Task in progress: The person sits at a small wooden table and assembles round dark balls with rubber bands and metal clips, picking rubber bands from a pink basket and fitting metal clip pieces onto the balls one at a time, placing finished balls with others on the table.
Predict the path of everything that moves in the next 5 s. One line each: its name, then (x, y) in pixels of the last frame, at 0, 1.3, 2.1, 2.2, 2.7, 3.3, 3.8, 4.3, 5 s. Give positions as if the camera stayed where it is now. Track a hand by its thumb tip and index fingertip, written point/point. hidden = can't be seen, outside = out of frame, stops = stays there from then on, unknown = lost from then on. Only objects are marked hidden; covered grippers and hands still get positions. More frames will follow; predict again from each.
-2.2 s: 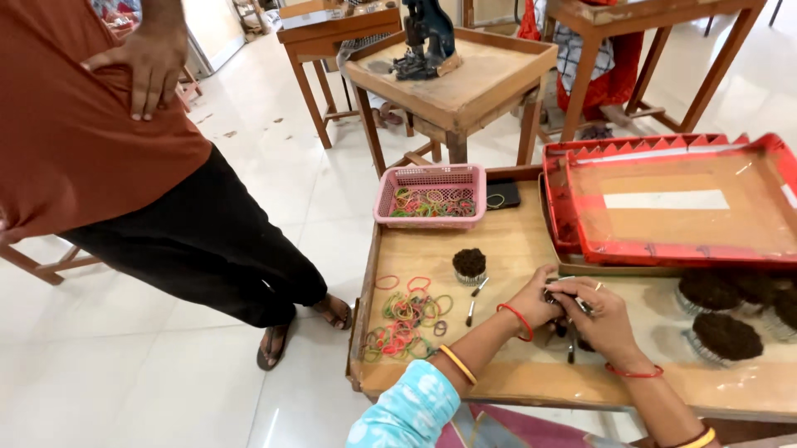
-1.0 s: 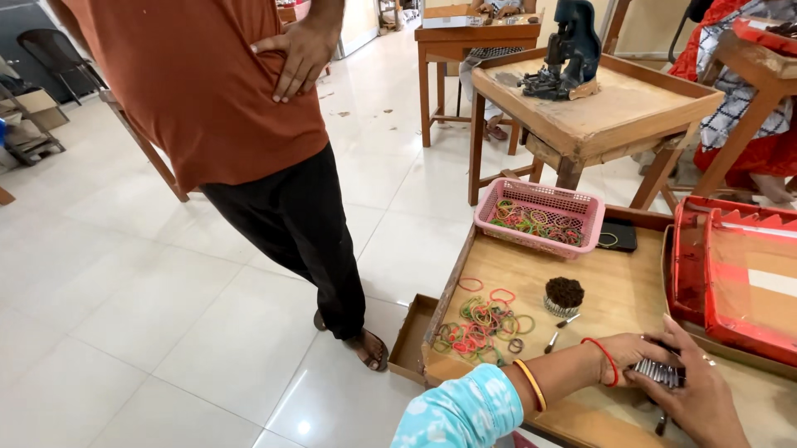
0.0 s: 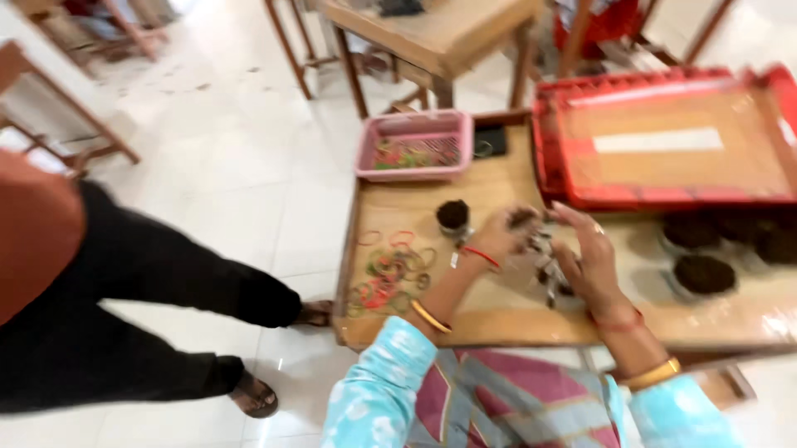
small bundle of metal-ferrule brush tips: (528, 229) (424, 274) (432, 262) (424, 266) (446, 259) (480, 228) hidden hidden (509, 237)
left hand: (536, 224)/(537, 217) (417, 273)/(420, 267) (435, 250)/(435, 245) (428, 252)/(427, 243) (457, 253)/(450, 242) (475, 226)/(481, 221) (534, 247)/(535, 243) (554, 228)/(553, 227) (519, 233)/(522, 221)
right hand: (551, 239)/(558, 208) (518, 221)/(507, 212) (484, 239)/(477, 229) (467, 248)/(460, 234) (473, 236)/(467, 225) (515, 238)/(532, 218) (556, 226)/(573, 200) (581, 214)/(585, 203) (499, 251)/(498, 211)

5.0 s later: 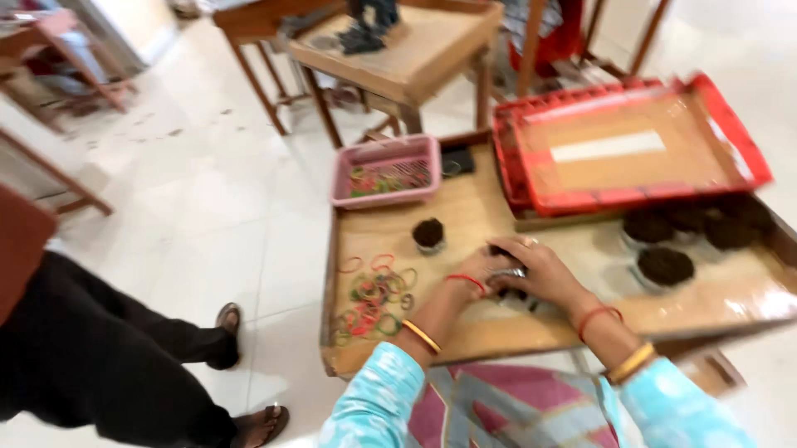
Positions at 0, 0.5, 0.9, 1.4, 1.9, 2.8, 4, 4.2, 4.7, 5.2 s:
small bundle of metal-ferrule brush tips: (506, 265) (488, 262) (494, 258) (488, 262) (492, 254) (504, 249) (506, 289) (480, 269) (493, 265) (472, 255)
left hand: (515, 260)/(518, 247) (502, 251)/(504, 247) (506, 267)/(500, 226) (494, 248)/(494, 238) (508, 255)/(503, 233) (515, 246)/(514, 236) (496, 282)/(493, 279) (481, 279)/(474, 264) (481, 256)/(479, 254) (478, 239)/(479, 237)
right hand: (497, 281)/(493, 240) (515, 249)/(508, 238) (492, 273)/(491, 242) (493, 269)/(489, 241) (507, 253)/(495, 242) (511, 250)/(507, 233) (531, 309)/(513, 283) (519, 300)/(513, 289) (513, 277)/(514, 274) (487, 254)/(491, 247)

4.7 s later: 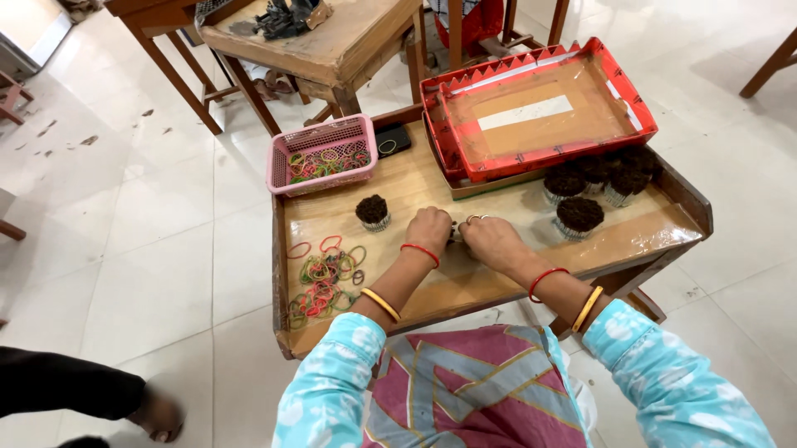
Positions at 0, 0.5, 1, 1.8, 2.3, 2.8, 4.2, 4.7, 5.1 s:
small bundle of metal-ferrule brush tips: (452, 231) (432, 222) (440, 228) (439, 236) (436, 239) (434, 233) (417, 246) (409, 250) (408, 255)
left hand: (441, 224)/(438, 223) (437, 207)/(437, 206) (449, 224)/(450, 218) (450, 232)/(449, 224) (451, 236)/(448, 223) (443, 241)/(432, 200) (426, 236)/(424, 227) (419, 241)/(415, 232) (418, 243)/(413, 235)
right hand: (471, 239)/(472, 236) (446, 218)/(449, 212) (438, 251)/(430, 182) (435, 259)/(421, 194) (445, 228)/(433, 222) (439, 234)/(424, 218) (469, 292)/(454, 271) (458, 301)/(446, 294) (461, 300)/(442, 291)

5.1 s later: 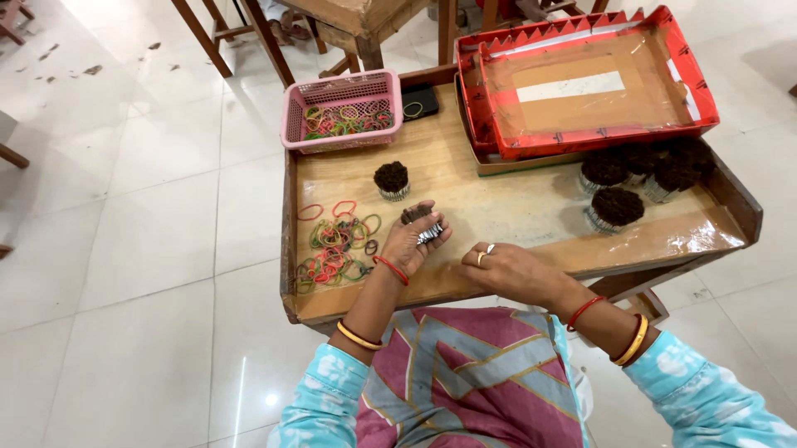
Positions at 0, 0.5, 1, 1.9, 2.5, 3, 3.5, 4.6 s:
small bundle of metal-ferrule brush tips: (423, 225) (449, 235) (449, 234) (442, 231) (458, 214) (489, 204) (487, 199) (494, 201)
left hand: (435, 215)/(430, 204) (460, 229)/(456, 210) (464, 244)/(460, 207) (425, 218)/(437, 214) (427, 207)/(440, 193) (457, 226)/(443, 221) (469, 251)/(453, 234) (454, 241)/(458, 237)
right hand: (477, 279)/(458, 268) (441, 256)/(440, 192) (439, 261)/(426, 219) (423, 226)/(432, 221) (471, 184)/(468, 198) (507, 176)/(499, 185) (508, 172)/(499, 181) (516, 176)/(507, 184)

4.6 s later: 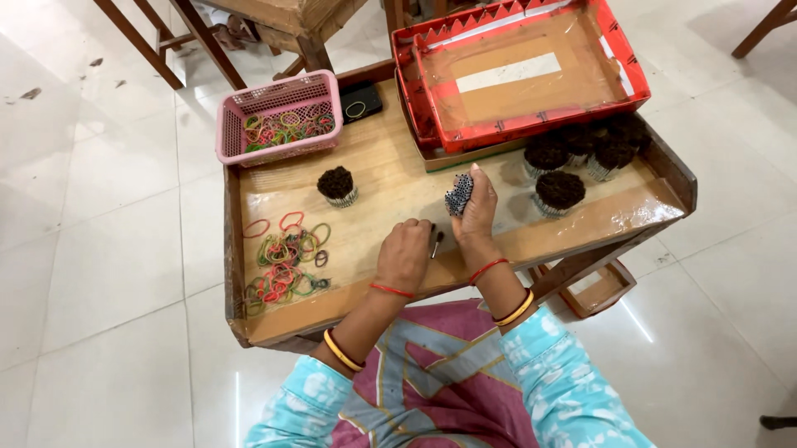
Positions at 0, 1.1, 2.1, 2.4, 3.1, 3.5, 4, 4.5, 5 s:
small bundle of metal-ferrule brush tips: (460, 194) (426, 221) (401, 239) (399, 236) (397, 229) (405, 232) (394, 231) (414, 210) (421, 208)
red rubber band: (255, 228) (255, 228) (255, 228) (255, 228) (255, 228) (255, 228) (255, 228) (275, 208) (293, 188)
left hand: (423, 240)/(427, 235) (409, 216)/(397, 186) (416, 231)/(417, 213) (414, 227)/(413, 210) (413, 229)/(412, 203) (430, 251)/(369, 186) (389, 215)/(395, 215) (275, 207)/(276, 206) (306, 189)/(304, 185)
right hand: (477, 167)/(470, 176) (408, 199)/(407, 210) (398, 267)/(364, 209) (395, 267)/(370, 198) (394, 270)/(364, 204) (380, 255)/(393, 223) (374, 228)/(382, 222) (416, 178)/(416, 192) (428, 178)/(424, 192)

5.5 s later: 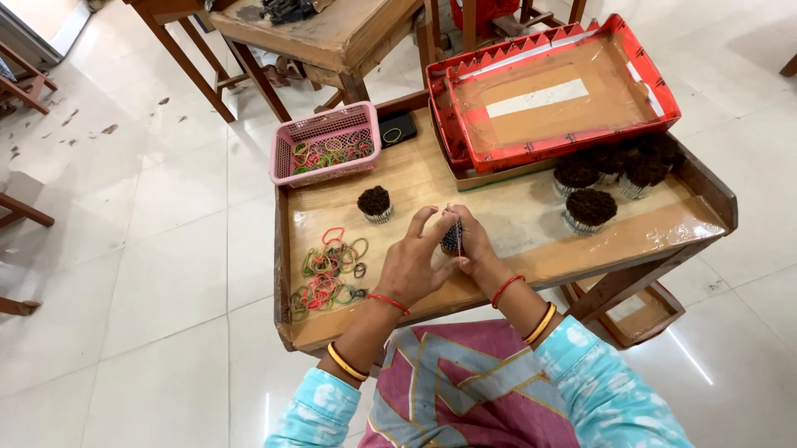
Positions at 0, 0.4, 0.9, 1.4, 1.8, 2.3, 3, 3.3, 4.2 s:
small bundle of metal-ferrule brush tips: (452, 238) (446, 239) (429, 234) (450, 237) (443, 238) (432, 249) (444, 238) stops
round banded bundle of dark brush tips: (375, 204) (375, 204) (383, 199) (424, 237) (414, 240) stops
thin yellowish rubber band: hidden hidden hidden hidden (368, 245) (399, 255) (427, 235) (428, 230) (430, 215)
left hand: (462, 259)/(447, 216) (459, 246)/(450, 209) (391, 204)/(377, 179) (428, 250)/(427, 221) (373, 249)/(371, 233) (394, 254)/(390, 254) (394, 231)/(402, 237) (392, 224)/(396, 231) (412, 213)/(411, 218)
right hand: (455, 202)/(450, 214) (441, 209)/(432, 216) (416, 242)/(426, 226) (443, 258)/(444, 203) (439, 264)/(449, 208) (423, 254)/(418, 231) (468, 216)/(455, 221) (476, 206)/(466, 211) (448, 215)/(444, 219)

